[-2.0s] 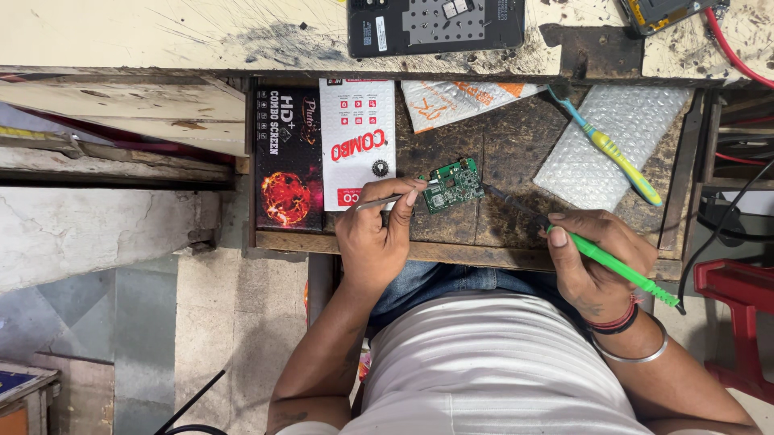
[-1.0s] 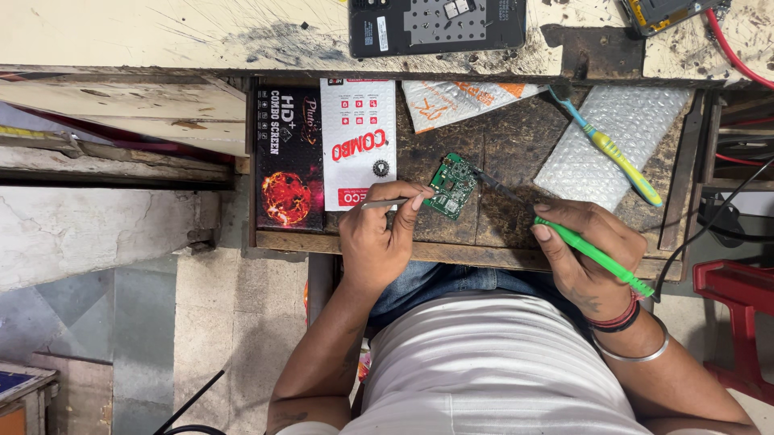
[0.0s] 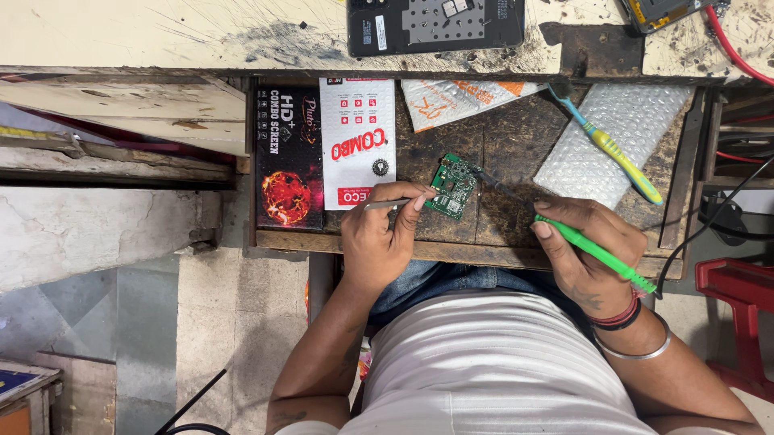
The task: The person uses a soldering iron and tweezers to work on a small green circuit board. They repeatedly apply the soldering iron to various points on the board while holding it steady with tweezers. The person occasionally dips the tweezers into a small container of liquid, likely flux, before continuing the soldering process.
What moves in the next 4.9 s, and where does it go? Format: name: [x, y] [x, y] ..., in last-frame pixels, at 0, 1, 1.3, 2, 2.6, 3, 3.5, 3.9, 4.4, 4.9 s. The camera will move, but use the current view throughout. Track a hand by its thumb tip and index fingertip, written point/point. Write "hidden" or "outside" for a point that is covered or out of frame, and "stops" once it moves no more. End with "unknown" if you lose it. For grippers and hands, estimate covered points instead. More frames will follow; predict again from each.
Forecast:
green-handled soldering iron: [568, 233] [579, 254] [575, 259] [581, 261] [559, 255] [540, 267] [535, 267] [530, 274] [523, 277] [517, 271]
right hand: [538, 218]/[546, 208] [548, 229]/[554, 228] [545, 236]/[553, 239] [553, 237]/[562, 236] [530, 235]/[534, 231] [509, 250]/[509, 236] [506, 250]/[504, 238] [501, 251]/[499, 240] [493, 254]/[488, 247] [489, 261]/[485, 250]

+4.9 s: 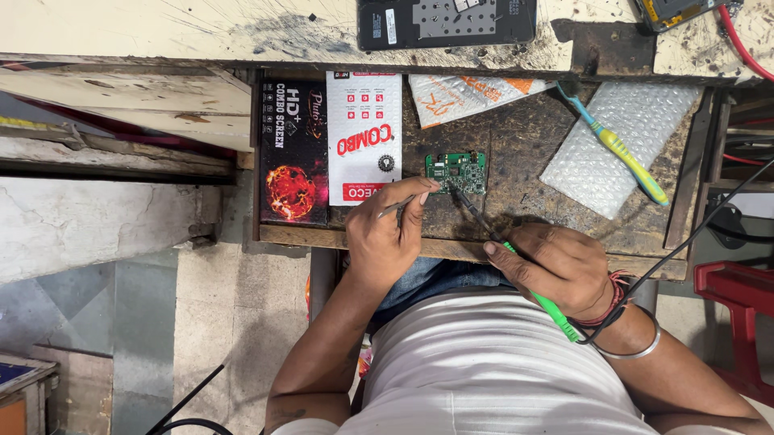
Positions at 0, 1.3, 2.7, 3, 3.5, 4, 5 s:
green-handled soldering iron: [521, 268] [512, 259] [530, 257] [529, 255] [515, 255] [511, 247] [522, 251]
right hand: [493, 258]/[490, 247] [497, 261]/[483, 244] [499, 243]/[498, 228] [498, 240]/[500, 226] [494, 245]/[485, 237] [500, 245]/[485, 232] [499, 246]/[489, 232]

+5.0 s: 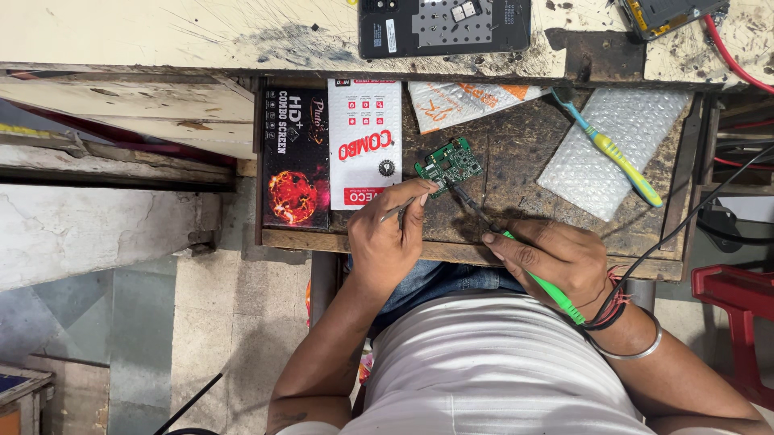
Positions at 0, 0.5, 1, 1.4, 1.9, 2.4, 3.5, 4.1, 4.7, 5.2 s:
green-handled soldering iron: [521, 255] [515, 255] [510, 254] [514, 252] [518, 249] [514, 251] [503, 241] [525, 240] [550, 218] [551, 246]
metal tweezers: [405, 204] [403, 203] [400, 202] [403, 201] [404, 199] [398, 193] [395, 182] [396, 184] [388, 201] [396, 208]
small green circuit board: [449, 166] [446, 163] [444, 163] [444, 163] [445, 160] [444, 159] [444, 149] [445, 149] [447, 159] [456, 173]
left hand: [423, 194]/[419, 182] [422, 191]/[420, 183] [420, 190]/[417, 183] [421, 191]/[416, 183] [420, 188]/[415, 177] [418, 182]/[417, 176] [414, 175]/[416, 167] [417, 177]/[417, 170] [411, 186]/[405, 180] [420, 192]/[416, 182]
right hand: [499, 249]/[489, 236] [496, 251]/[482, 240] [498, 256]/[478, 242] [491, 249]/[484, 236] [492, 244]/[486, 231] [496, 252]/[480, 238] [501, 245]/[474, 224] [499, 231]/[497, 215] [512, 212]/[514, 194] [514, 237]/[522, 217]

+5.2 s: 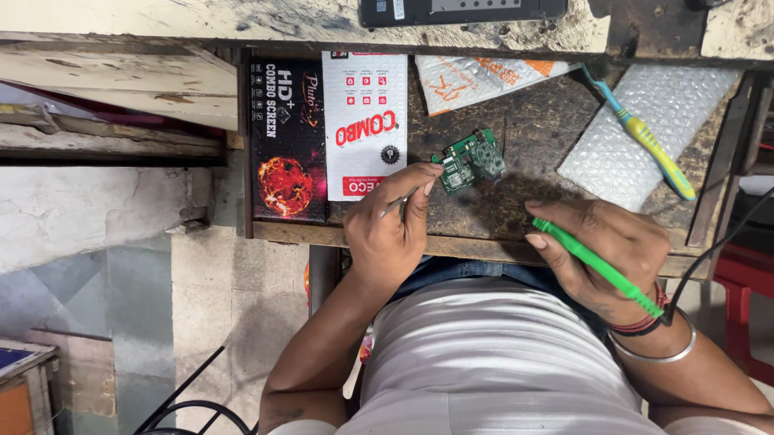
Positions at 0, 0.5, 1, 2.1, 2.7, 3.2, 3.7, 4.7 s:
green-handled soldering iron: [568, 242] [573, 265] [570, 265] [591, 270] [571, 282] [566, 282] [556, 283] [554, 279]
metal tweezers: [402, 198] [396, 200] [400, 232] [408, 235] [416, 256] [420, 259] [418, 254] [416, 249]
small green circuit board: [468, 161] [468, 182] [467, 183] [478, 175] stops
left hand: [427, 180]/[424, 170] [430, 181]/[431, 171] [431, 204]/[426, 193] [443, 198]/[440, 194] [439, 217]/[450, 210] [438, 219]/[450, 211] [446, 209]/[446, 204] [443, 206]/[442, 205]
right hand: [528, 230]/[539, 209] [531, 250]/[541, 230] [534, 248]/[544, 230] [562, 253]/[573, 236] [539, 270]/[541, 247] [532, 269]/[533, 246] [525, 263]/[527, 247] [522, 266]/[526, 244]

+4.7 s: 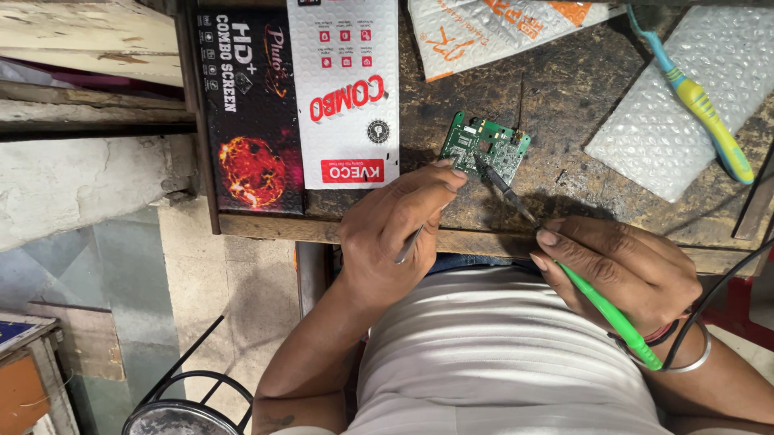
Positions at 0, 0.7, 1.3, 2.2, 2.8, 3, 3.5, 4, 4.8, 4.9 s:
green-handled soldering iron: [570, 272] [573, 266] [589, 252] [601, 242] stops
metal tweezers: [411, 240] [406, 232] [403, 228] [402, 227] stops
right hand: [532, 255]/[538, 232] [533, 250]/[544, 224] [547, 230]/[564, 211] [557, 225]/[577, 203] [559, 223]/[576, 203] stops

